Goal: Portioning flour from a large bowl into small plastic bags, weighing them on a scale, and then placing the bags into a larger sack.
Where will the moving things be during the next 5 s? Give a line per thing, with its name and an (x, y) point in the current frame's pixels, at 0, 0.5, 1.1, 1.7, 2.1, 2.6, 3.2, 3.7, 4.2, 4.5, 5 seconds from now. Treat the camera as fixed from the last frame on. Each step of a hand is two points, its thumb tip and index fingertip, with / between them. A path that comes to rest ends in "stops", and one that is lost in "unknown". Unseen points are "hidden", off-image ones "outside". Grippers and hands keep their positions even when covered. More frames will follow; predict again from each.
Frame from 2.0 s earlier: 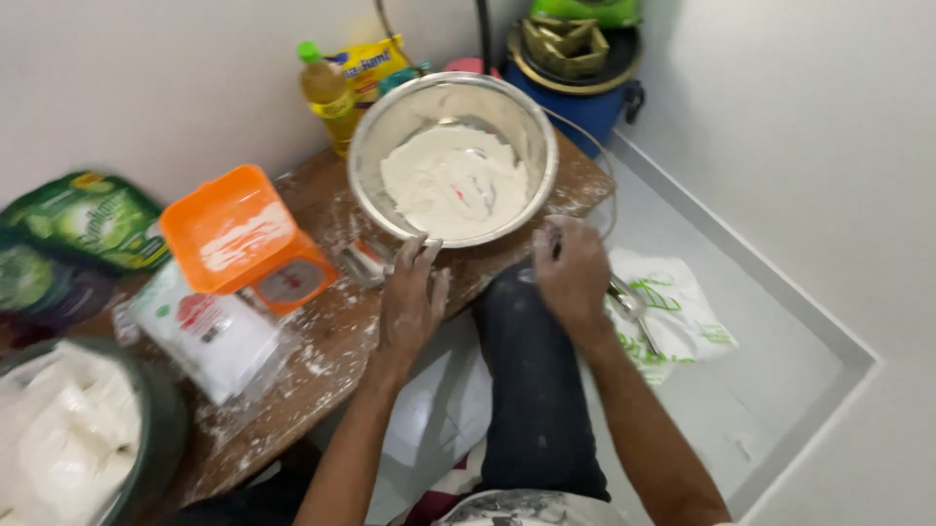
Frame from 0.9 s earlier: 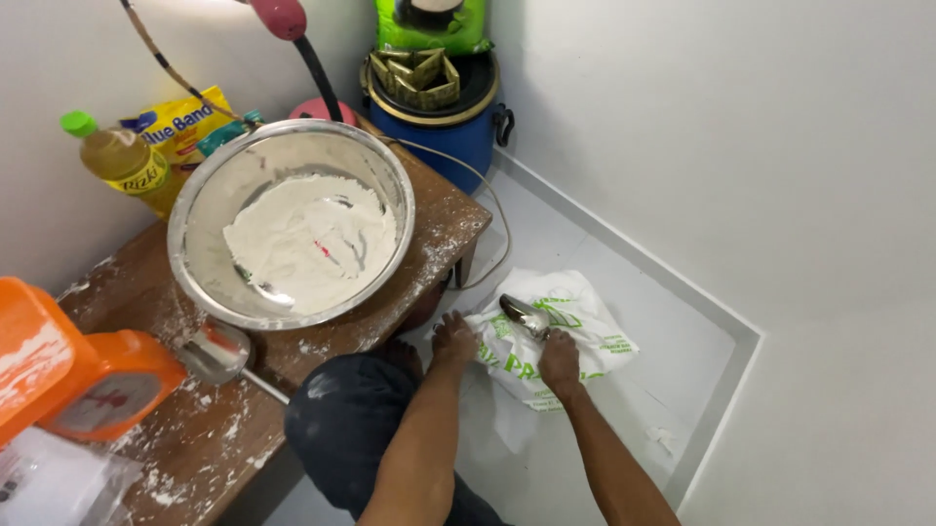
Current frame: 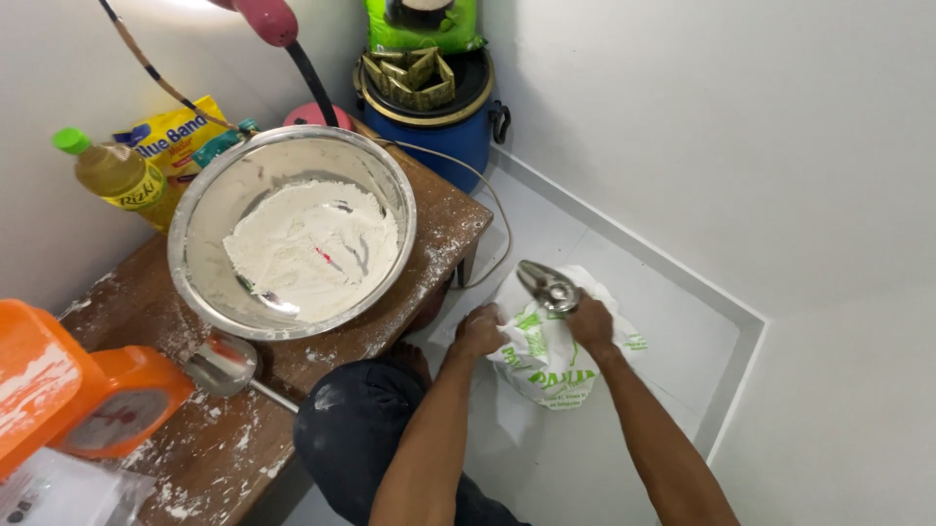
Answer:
shiny metal scoop: (550, 289) (616, 405) (595, 410) (648, 314) (591, 345) (556, 397) (598, 278) (639, 205) (695, 236) (567, 336) (573, 333)
white flour sack with green print: (559, 343) (588, 332) (577, 339) (578, 334) (564, 329) (579, 335) (585, 335) (581, 316) (591, 317) (600, 319) (584, 332)
left hand: (512, 332)/(502, 320) (548, 356)/(514, 318) (557, 372)/(546, 361) (558, 297)/(553, 292) (528, 317)/(529, 312) (528, 273)/(532, 265) (535, 289)/(500, 264) (516, 273)/(523, 281) (510, 256)/(511, 281) (508, 273)/(517, 281) (519, 280)/(476, 286)
right hand: (568, 307)/(570, 297) (627, 409)/(631, 391) (607, 422)/(610, 404) (640, 347)/(645, 351) (604, 371)/(608, 381) (586, 419)/(588, 430) (628, 299)/(629, 288) (630, 247)/(630, 253) (635, 270)/(656, 265) (577, 367)/(590, 363) (570, 375)/(583, 376)

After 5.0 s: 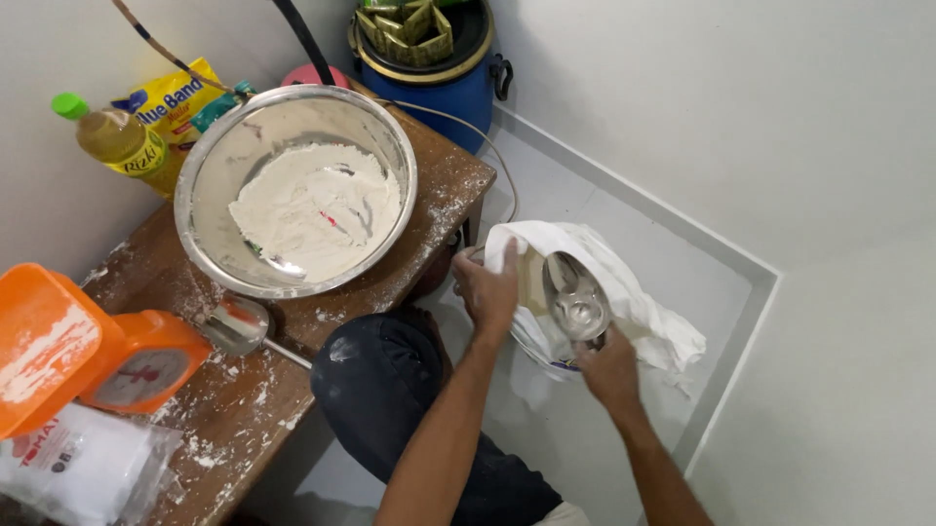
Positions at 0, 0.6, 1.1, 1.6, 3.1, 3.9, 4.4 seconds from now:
shiny metal scoop: (576, 300) (610, 225) (677, 264) (532, 212) (430, 165) (438, 162) (438, 162)
left hand: (519, 247)/(477, 255) (514, 290)/(517, 307) (498, 267)/(514, 282) (510, 280)/(476, 288) (507, 279)/(474, 283) (532, 255)/(501, 250) (510, 252)/(526, 258)
right hand: (574, 342)/(587, 342) (608, 261)/(634, 240) (656, 299)/(680, 292) (536, 249)/(549, 240) (439, 170)/(471, 162) (642, 305)/(653, 308) (629, 256)/(630, 240)

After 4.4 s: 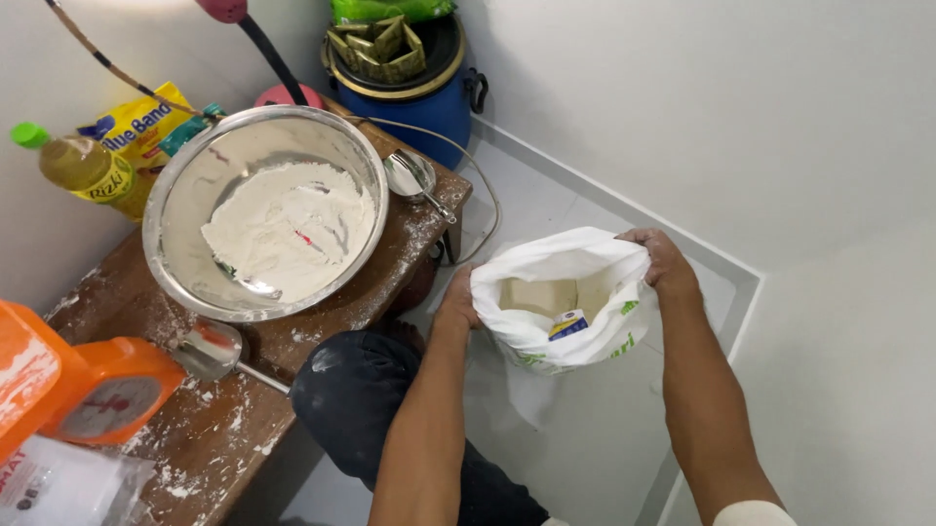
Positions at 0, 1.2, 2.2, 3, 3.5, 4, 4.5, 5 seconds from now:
left hand: (493, 263)/(509, 268) (484, 262)/(499, 263) (514, 317)/(537, 308) (507, 311)/(530, 314) (513, 279)/(471, 265) (488, 273)/(482, 271) (486, 242)/(479, 266) (495, 240)/(481, 261)
right hand: (610, 261)/(611, 245) (639, 319)/(651, 302) (665, 305)/(687, 292) (563, 217)/(563, 227) (564, 212)/(563, 221) (614, 293)/(622, 278) (618, 273)/(615, 271) (571, 312)/(563, 252)

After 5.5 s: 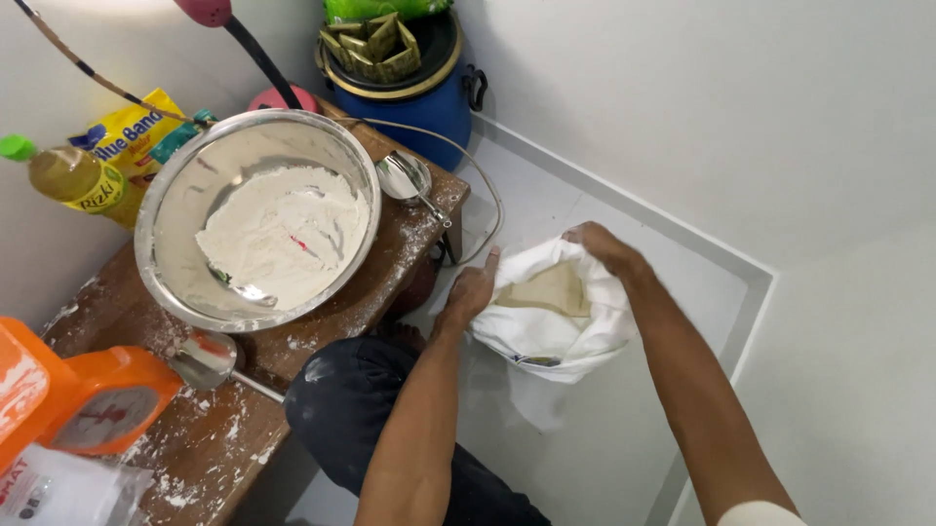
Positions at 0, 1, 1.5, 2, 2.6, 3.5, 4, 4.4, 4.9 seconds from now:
shiny metal scoop: (404, 178) (404, 178) (404, 178) (416, 175) (575, 341) (540, 295) (548, 300) (555, 317) (579, 322)
white flour sack with green print: (550, 308) (558, 316) (562, 322) (550, 327) (573, 324) (577, 323) (576, 319) (574, 324) (549, 334)
left hand: (496, 245)/(487, 280) (537, 341)/(522, 332) (551, 342)/(535, 323) (527, 323)/(517, 324) (517, 296)/(525, 277) (520, 301)/(525, 290) (521, 301)/(528, 284) (540, 291)/(541, 280) (504, 257)/(534, 252)
right hand: (557, 235)/(560, 236) (544, 386)/(579, 384) (506, 249)/(513, 246) (433, 187)/(442, 200) (614, 375)/(618, 365) (543, 304)/(543, 313) (556, 319)/(566, 312) (573, 355)/(576, 340) (607, 355)/(608, 370)

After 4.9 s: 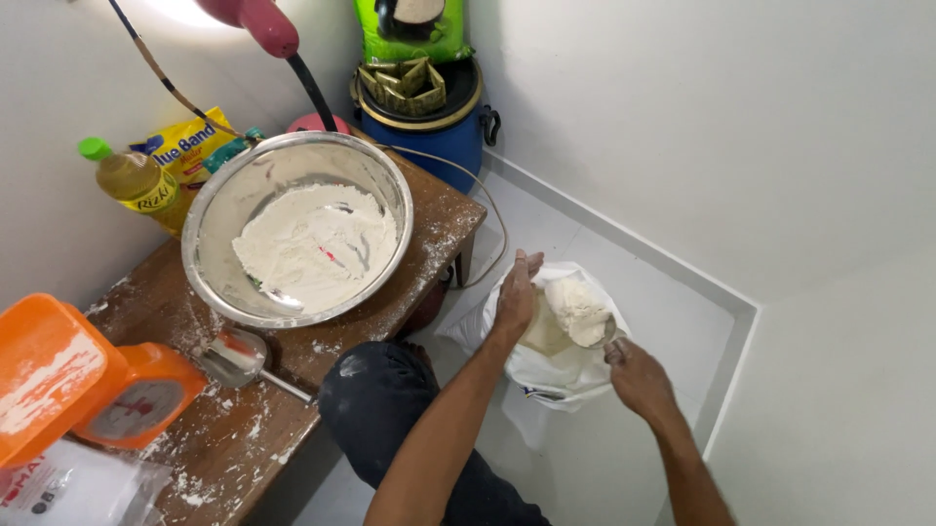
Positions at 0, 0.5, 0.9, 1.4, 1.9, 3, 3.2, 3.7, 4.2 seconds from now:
shiny metal scoop: (582, 314) (526, 234) (360, 200) (315, 202) (422, 178) (553, 307) (552, 305) (550, 300) (548, 295)
white flour sack with green print: (559, 336) (559, 336) (559, 336) (559, 336) (559, 336) (563, 323) (561, 320) (557, 310) (559, 311)
left hand: (519, 254)/(543, 253) (433, 183)/(479, 178) (239, 186)/(271, 181) (225, 212)/(239, 208) (285, 175)/(327, 176) (534, 259)/(552, 275) (526, 253)/(545, 272) (530, 257)/(537, 268) (538, 252)/(547, 276)
right hand: (607, 345)/(606, 362) (568, 261)/(573, 284) (387, 214)/(412, 226) (345, 213)/(350, 214) (463, 207)/(476, 217) (548, 319)/(552, 326) (534, 303)/(539, 310) (538, 291)/(550, 289) (555, 319)/(550, 321)

